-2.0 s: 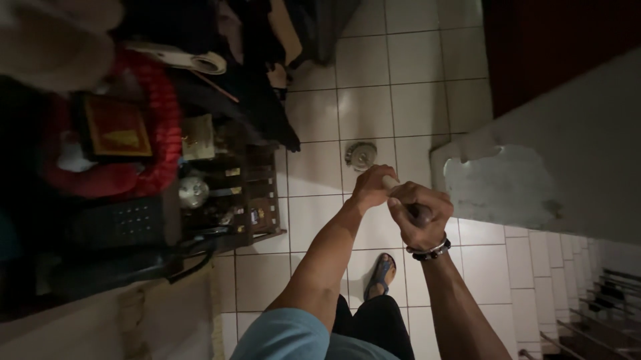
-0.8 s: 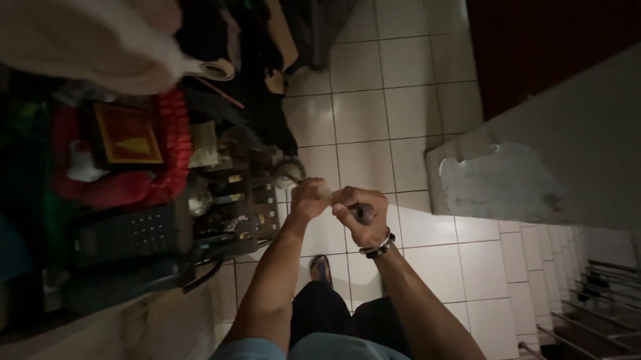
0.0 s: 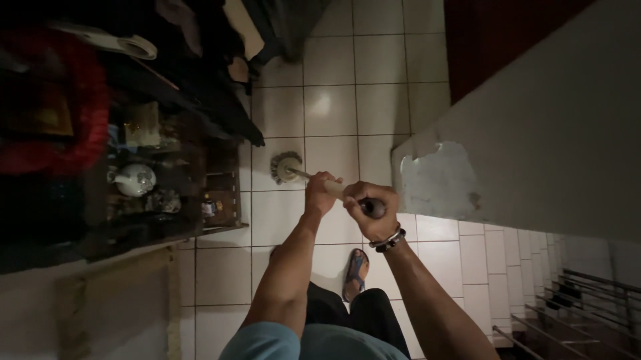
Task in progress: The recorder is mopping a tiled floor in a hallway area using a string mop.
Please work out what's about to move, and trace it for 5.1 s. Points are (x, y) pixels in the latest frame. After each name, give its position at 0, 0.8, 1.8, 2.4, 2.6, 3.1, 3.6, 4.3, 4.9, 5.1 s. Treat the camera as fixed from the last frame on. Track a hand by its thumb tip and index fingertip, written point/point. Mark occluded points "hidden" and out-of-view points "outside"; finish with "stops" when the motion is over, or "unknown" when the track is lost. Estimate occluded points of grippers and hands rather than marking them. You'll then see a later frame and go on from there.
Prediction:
string mop with round head: (303, 176) (375, 184) (370, 201) (302, 211) (284, 213) (248, 214) (233, 218) (262, 217) (336, 223) (353, 225)
left hand: (340, 184)/(333, 184) (411, 192)/(399, 193) (398, 223)/(390, 219) (339, 232)/(333, 222) (325, 227)/(319, 221) (294, 223)/(288, 219) (279, 228)/(276, 225) (299, 214)/(291, 217) (370, 222)/(362, 220) (388, 221)/(379, 220)
right hand: (349, 199)/(353, 205) (433, 205)/(437, 212) (380, 249)/(384, 249) (302, 260)/(304, 262) (282, 260)/(287, 267) (251, 260)/(257, 268) (254, 264)/(258, 270) (285, 241)/(292, 247) (385, 254)/(393, 262) (410, 255)/(419, 265)

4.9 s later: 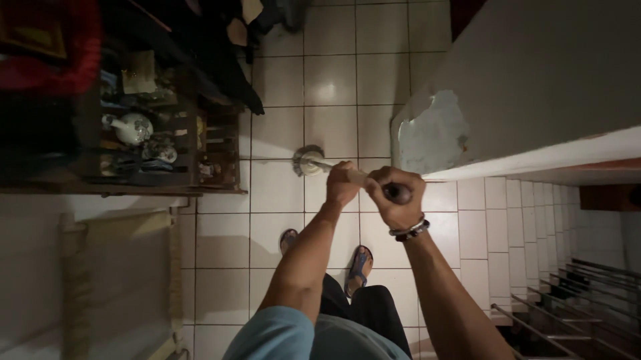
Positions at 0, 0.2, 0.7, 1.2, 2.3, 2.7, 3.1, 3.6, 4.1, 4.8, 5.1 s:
string mop with round head: (327, 166) (343, 168) (377, 173) (392, 184) (277, 189) (252, 192) (235, 198) (264, 212) (352, 230) (422, 242) (442, 246)
left hand: (364, 175)/(355, 174) (382, 173)/(372, 174) (413, 188)/(403, 185) (418, 203)/(404, 204) (310, 207)/(302, 207) (288, 207)/(284, 208) (275, 219)/(270, 212) (305, 221)/(301, 220) (381, 236)/(377, 235) (445, 251)/(438, 249) (464, 258)/(459, 256)
right hand: (369, 180)/(376, 187) (392, 180)/(401, 190) (424, 194)/(432, 202) (396, 223)/(405, 229) (240, 234)/(245, 242) (216, 240)/(222, 248) (213, 245)/(217, 250) (304, 251)/(308, 261) (411, 277)/(414, 288) (505, 298)/(505, 307) (538, 308)/(537, 320)

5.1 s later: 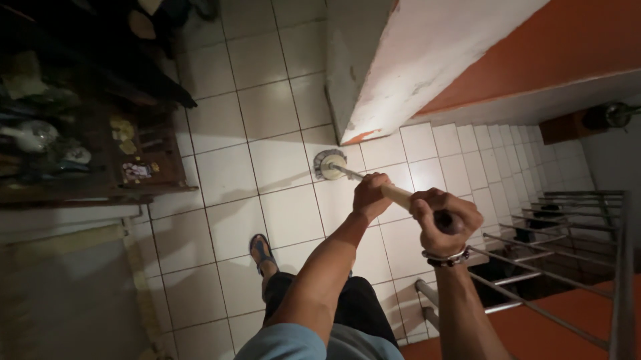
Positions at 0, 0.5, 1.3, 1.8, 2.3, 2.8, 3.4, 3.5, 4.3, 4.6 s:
string mop with round head: (354, 175) (390, 172) (386, 168) (294, 182) (215, 203) (156, 227) (115, 239) (112, 240) (131, 234) (179, 227)
left hand: (392, 189)/(387, 188) (426, 197)/(423, 191) (420, 194)/(410, 194) (340, 199)/(335, 198) (276, 213)/(272, 211) (227, 227)/(223, 226) (193, 237)/(188, 235) (188, 237)/(182, 235) (190, 229)/(181, 235) (233, 223)/(224, 228)
right hand: (420, 197)/(422, 209) (465, 201)/(474, 214) (402, 212)/(407, 224) (292, 231)/(300, 236) (219, 244)/(224, 250) (156, 264)/(159, 270) (110, 277)/(117, 282) (107, 276)/(113, 280) (154, 263)/(161, 267) (215, 243)/(219, 248)

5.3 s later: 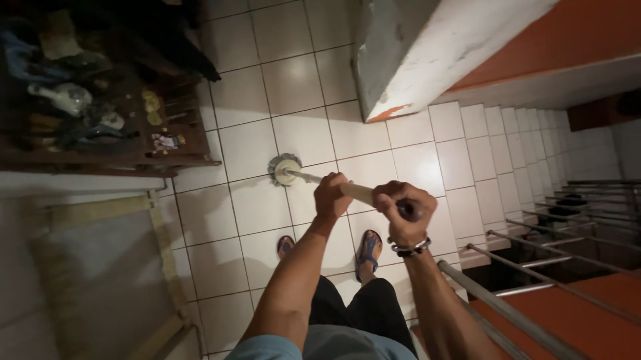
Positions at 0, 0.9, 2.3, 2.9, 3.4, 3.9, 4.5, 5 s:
string mop with round head: (311, 178) (409, 168) (403, 186) (308, 197) (251, 210) (200, 219) (154, 232) (142, 238)
left hand: (351, 183)/(344, 187) (441, 186)/(431, 186) (434, 209)/(422, 208) (357, 210)/(350, 211) (307, 215)/(301, 217) (263, 220)/(259, 219) (221, 231)/(214, 229) (201, 232)/(193, 238)
right hand: (382, 194)/(386, 204) (498, 204)/(499, 219) (429, 242)/(433, 250) (331, 249)/(334, 255) (262, 258)/(270, 267) (213, 261)/(221, 269) (170, 271)/(176, 276) (161, 274)/(166, 275)

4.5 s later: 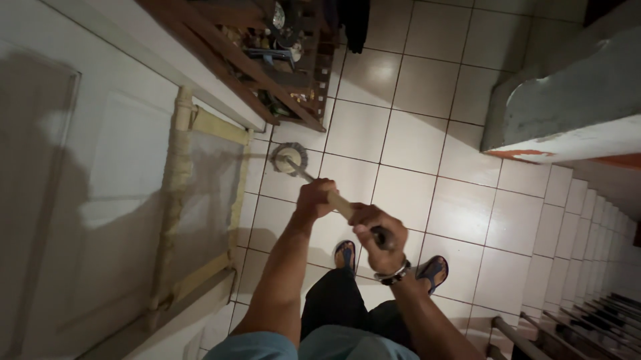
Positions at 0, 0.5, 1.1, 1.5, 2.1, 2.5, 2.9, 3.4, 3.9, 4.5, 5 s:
string mop with round head: (306, 175) (289, 175) (351, 196) (404, 210) (479, 232) (526, 247) (570, 260) (630, 288) outside (582, 286) (506, 261)
left hand: (338, 200)/(333, 194) (318, 192)/(308, 195) (375, 207)/(365, 210) (423, 222)/(411, 224) (491, 247)/(478, 248) (532, 263)/(521, 263) (574, 287)/(561, 283) (620, 317)/(605, 310) outside/(633, 336) (569, 313)/(554, 305) (513, 289)/(499, 283)
right hand: (357, 223)/(361, 230) (331, 220)/(336, 224) (412, 235)/(418, 245) (478, 255)/(481, 265) (586, 298)/(588, 310) outside outside outside outside outside (581, 359)/outside

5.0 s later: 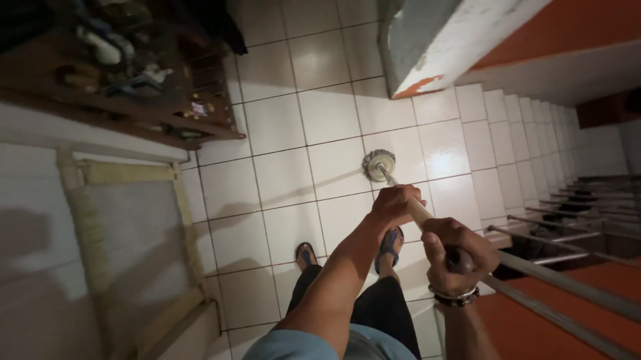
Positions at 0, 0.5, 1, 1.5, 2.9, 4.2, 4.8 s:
string mop with round head: (391, 180) (332, 186) (275, 193) (228, 202) (229, 222) (403, 200) (464, 200)
left hand: (426, 204)/(416, 204) (375, 203)/(366, 204) (328, 202)/(321, 205) (286, 204)/(281, 208) (273, 219)/(267, 226) (434, 208)/(425, 212) (489, 218)/(478, 219)
right hand: (430, 232)/(432, 235) (362, 239)/(364, 242) (309, 240)/(313, 247) (256, 245)/(265, 250) (272, 255)/(277, 261) (502, 242)/(499, 250) (581, 260)/(580, 268)

